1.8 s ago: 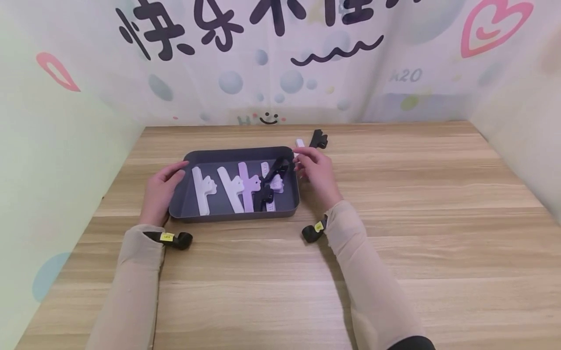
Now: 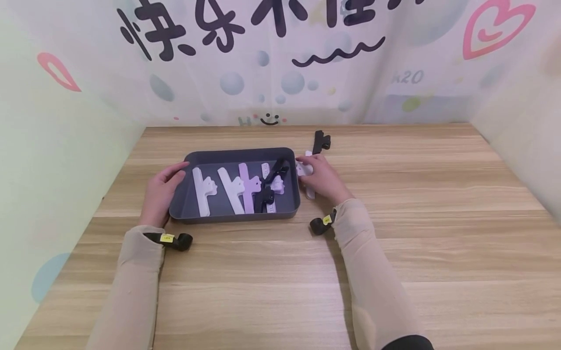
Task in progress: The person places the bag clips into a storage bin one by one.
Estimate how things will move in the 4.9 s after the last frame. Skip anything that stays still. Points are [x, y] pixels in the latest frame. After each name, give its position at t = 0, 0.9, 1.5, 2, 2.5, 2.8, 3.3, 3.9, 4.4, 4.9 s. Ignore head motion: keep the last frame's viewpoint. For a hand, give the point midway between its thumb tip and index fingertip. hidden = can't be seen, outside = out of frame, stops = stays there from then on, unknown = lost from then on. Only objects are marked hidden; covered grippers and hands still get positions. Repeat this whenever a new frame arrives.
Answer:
white bag clip with red printed side: [308, 172] [308, 176] [313, 163] [295, 157] [272, 161] [258, 166] [248, 177] [211, 190] stops
right hand: [297, 168] [303, 166] [315, 158] [298, 153] [274, 157] [262, 162] [252, 173] [252, 175] [265, 161] [296, 150]

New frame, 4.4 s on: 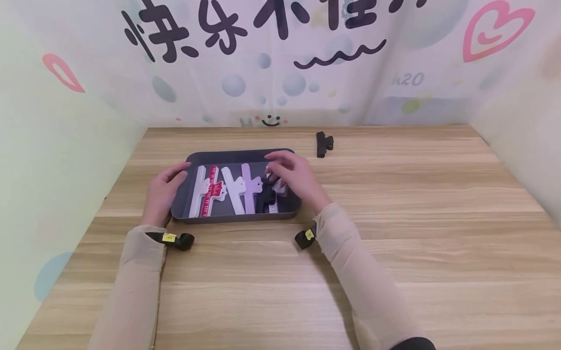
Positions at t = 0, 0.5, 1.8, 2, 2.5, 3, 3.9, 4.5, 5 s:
right hand: [267, 162] [297, 151] [331, 137] [330, 136] [325, 141] [326, 144] [325, 149] [323, 148] [324, 143]

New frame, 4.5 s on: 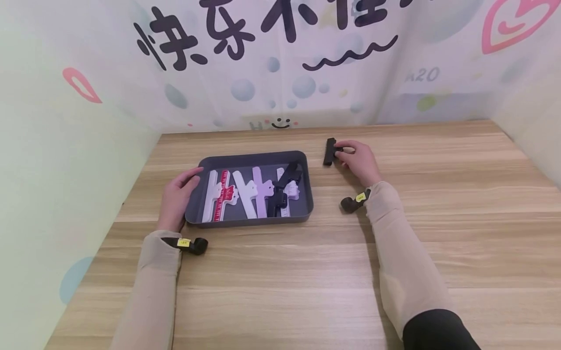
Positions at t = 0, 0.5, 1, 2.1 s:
small black bag clip: [331, 152] [331, 147] [321, 143] hidden
right hand: [334, 149] [334, 144] [325, 140] unknown

